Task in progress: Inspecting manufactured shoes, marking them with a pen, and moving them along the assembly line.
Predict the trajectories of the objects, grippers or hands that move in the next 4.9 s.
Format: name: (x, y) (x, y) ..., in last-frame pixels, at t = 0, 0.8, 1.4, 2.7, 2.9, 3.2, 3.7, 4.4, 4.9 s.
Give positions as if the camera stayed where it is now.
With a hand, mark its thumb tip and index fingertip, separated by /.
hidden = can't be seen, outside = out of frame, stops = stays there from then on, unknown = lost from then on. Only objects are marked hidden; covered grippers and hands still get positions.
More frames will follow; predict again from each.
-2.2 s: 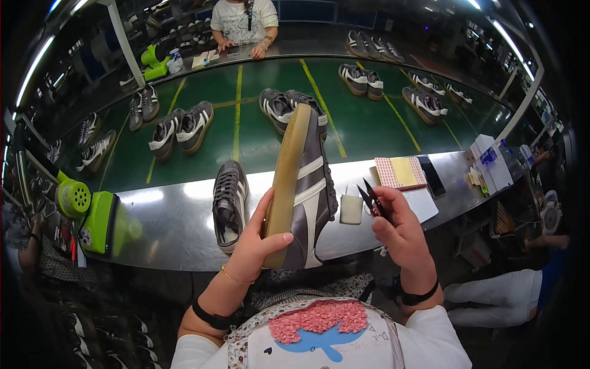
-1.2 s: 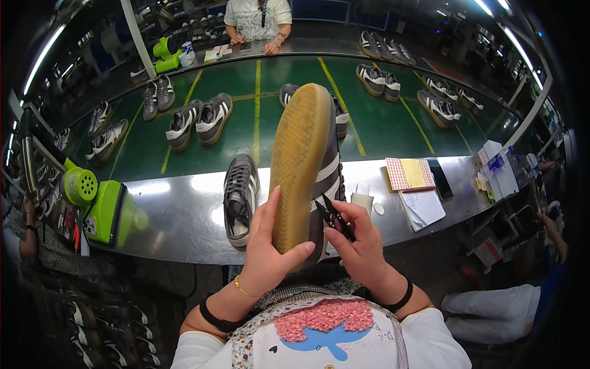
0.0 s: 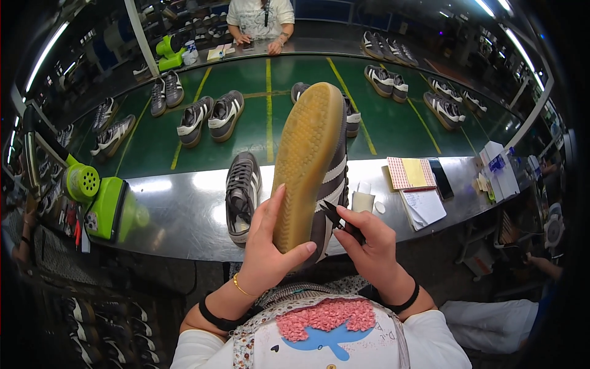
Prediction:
grey sneaker with white stripes: (311, 172) (293, 168) (290, 174) (267, 178) (264, 180) (261, 193) (258, 199) (259, 217) (279, 210)
grey sneaker with white stripes: (242, 196) (242, 196) (242, 196) (242, 196) (242, 196) (242, 196) (242, 196) (242, 196) (241, 210)
black thread snips: (339, 220) (330, 221) (344, 226) (314, 248) (343, 225) (352, 206) (362, 206) stops
left hand: (313, 249)/(280, 188) (296, 248)/(263, 188) (287, 252)/(259, 190) (268, 248)/(238, 192) (260, 248)/(234, 192) (246, 244)/(240, 196) (218, 226)/(242, 203) (201, 231)/(201, 217) (210, 248)/(214, 222)
right hand: (339, 234)/(340, 210) (321, 230)/(326, 210) (314, 230)/(318, 200) (284, 241)/(284, 234) (311, 219)/(315, 219) (345, 223)/(350, 205) (267, 243)/(263, 209) (301, 190)/(317, 183) (287, 230)/(285, 210)

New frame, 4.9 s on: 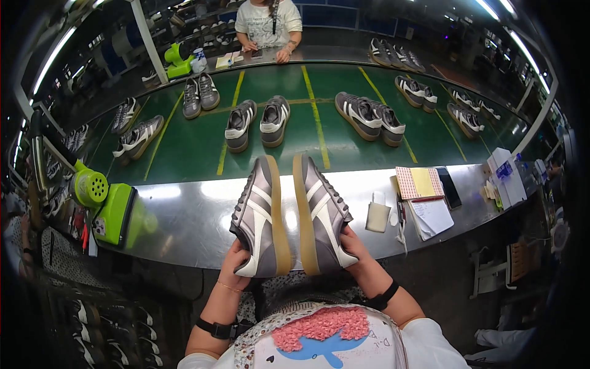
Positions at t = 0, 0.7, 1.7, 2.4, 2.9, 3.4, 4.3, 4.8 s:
grey sneaker with white stripes: (321, 217) (305, 213) (311, 207) (295, 200) (288, 201) (280, 204) (266, 207) (264, 199)
grey sneaker with white stripes: (262, 217) (263, 218) (237, 210) (255, 199) (253, 202) (248, 204) (243, 211) (240, 210)
left hand: (252, 257)/(254, 230) (256, 240)/(255, 221) (219, 213)/(236, 205) (231, 207)/(252, 199) (230, 209)/(251, 202) (225, 210)/(243, 204) (220, 221)/(220, 206) (207, 197)/(207, 192)
right hand: (330, 236)/(326, 217) (316, 236)/(314, 218) (331, 203)/(315, 200) (314, 197)/(296, 193) (309, 199)/(289, 196) (300, 202)/(283, 198) (286, 218)/(289, 203) (249, 258)/(246, 237)

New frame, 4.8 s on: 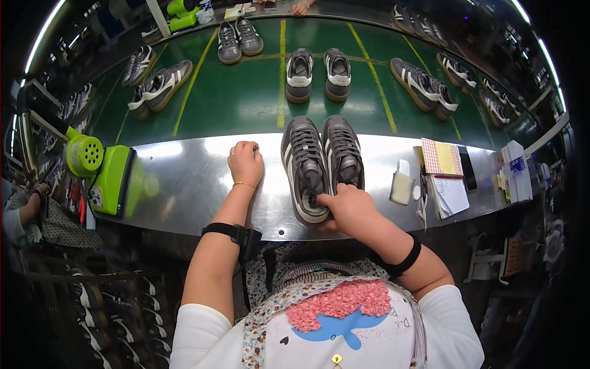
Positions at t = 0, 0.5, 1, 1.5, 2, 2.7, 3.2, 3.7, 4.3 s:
grey sneaker with white stripes: (343, 159) (388, 132) (473, 88) (477, 110) stops
grey sneaker with white stripes: (305, 170) (348, 149) (462, 89) (467, 116) stops
grey sneaker with white stripes: (413, 84) (413, 84) (413, 84) (414, 84) (395, 84) (283, 167) (264, 179) (258, 183) (243, 190)
grey sneaker with white stripes: (441, 96) (441, 96) (441, 96) (438, 93) (424, 95) (325, 182) (331, 178) (324, 178) (301, 183)
left hand: (256, 153)/(255, 147) (244, 159)/(243, 154) (231, 166)/(231, 161) (229, 168)/(228, 162) (230, 158)/(228, 153) (274, 199)/(264, 162) (249, 220)/(250, 186) (249, 227)/(253, 196) (222, 209)/(227, 185)
right hand: (326, 227)/(322, 202) (381, 211)/(386, 188) (472, 123)/(471, 105) (422, 107)/(430, 100) (404, 118)/(420, 115) (333, 199)/(340, 163) (340, 202)/(334, 177) (329, 196)/(313, 184) (342, 197)/(344, 171)

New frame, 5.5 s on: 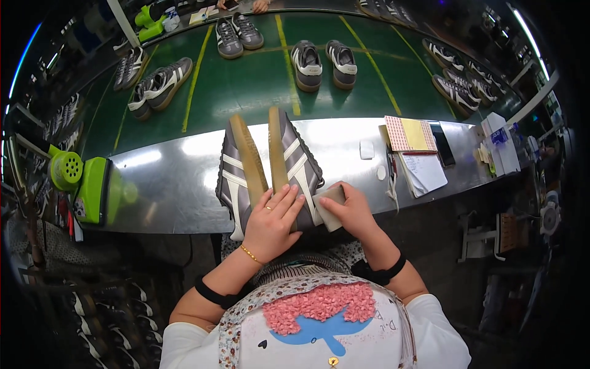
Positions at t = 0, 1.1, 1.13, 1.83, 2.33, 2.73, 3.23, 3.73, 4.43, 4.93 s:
grey sneaker with white stripes: (241, 173) (240, 176) (239, 176) (223, 165) (230, 176) (229, 176) (226, 176) (206, 164) (231, 165) (226, 170)
grey sneaker with white stripes: (294, 166) (293, 164) (292, 164) (295, 150) (291, 164) (291, 165) (286, 166) (293, 147) (279, 153) (266, 150)
beige cleaning pad: (330, 207) (301, 184) stops
left hand: (297, 233)/(303, 199) (221, 201)/(213, 188) (225, 200)/(217, 189) (217, 200)/(207, 161) (213, 186)/(213, 172) (209, 183)/(215, 174) (208, 183)/(212, 174) (185, 170)/(202, 160) (204, 178)/(202, 165) (204, 189)/(202, 176)
right hand: (321, 199)/(328, 193) (312, 189)/(317, 161) (309, 188)/(313, 162) (301, 188)/(301, 149) (301, 171)/(299, 158) (299, 170)/(296, 159) (289, 174)/(291, 159) (288, 159)/(273, 154) (285, 161)/(282, 162) (241, 223)/(242, 201)

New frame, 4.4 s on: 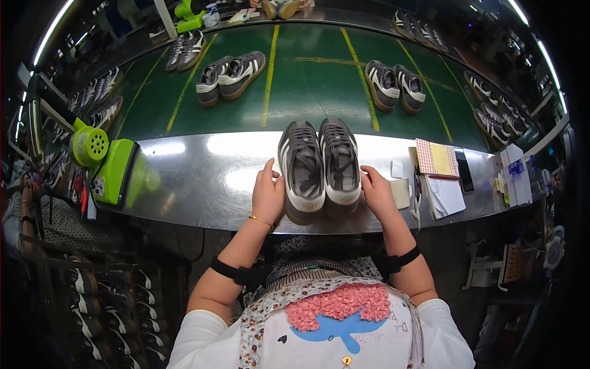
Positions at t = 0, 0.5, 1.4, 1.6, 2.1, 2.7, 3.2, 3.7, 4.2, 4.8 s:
grey sneaker with white stripes: (301, 169) (298, 173) (449, 84) stops
grey sneaker with white stripes: (340, 163) (334, 159) (470, 100) stops
grey sneaker with white stripes: (382, 85) (382, 85) (382, 85) (382, 85) (383, 84) (256, 177) (251, 179) (245, 181) (248, 178) (235, 172)
grey sneaker with white stripes: (409, 89) (409, 89) (409, 89) (407, 86) (405, 93) (302, 187) (291, 186) (301, 187) (313, 180) (312, 173)
left hand: (279, 178)/(275, 164) (273, 190)/(272, 175) (251, 202)/(249, 198) (250, 204)/(249, 199) (247, 201)/(245, 196) (232, 187)/(233, 175) (239, 205)/(237, 177) (230, 196)/(251, 189) (239, 196)/(260, 190) (228, 215)/(243, 185)
right hand: (365, 171)/(357, 172) (319, 227)/(323, 205) (401, 108)/(402, 87) (388, 117)/(392, 93) (373, 108)/(381, 95) (298, 189)/(306, 164) (300, 212)/(312, 179) (306, 213)/(302, 189) (313, 206)/(305, 190) (321, 202)/(307, 184)

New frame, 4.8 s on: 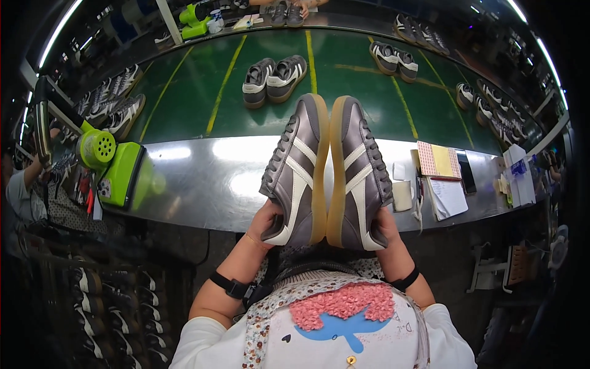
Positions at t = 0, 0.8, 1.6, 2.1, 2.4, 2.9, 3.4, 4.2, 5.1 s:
grey sneaker with white stripes: (299, 172) (282, 172) (255, 166) (117, 205) (73, 208) (65, 193) (64, 190) (65, 186) (98, 214)
grey sneaker with white stripes: (358, 173) (351, 179) (338, 172) stops
left hand: (286, 212)/(298, 184) (266, 187)/(291, 181) (261, 210)/(269, 187) (125, 228)/(125, 215) (75, 220)/(73, 207) (68, 207)/(67, 197) (67, 203)/(66, 193) (66, 200)/(66, 189) (104, 237)/(105, 225)
right hand: (372, 199)/(357, 184) (365, 193)/(367, 173) (269, 198)/(286, 159) (256, 214)/(254, 192) (259, 221)/(254, 203) (257, 219)/(252, 201) (254, 218)/(250, 200) (251, 217)/(247, 199) (250, 214)/(244, 200)

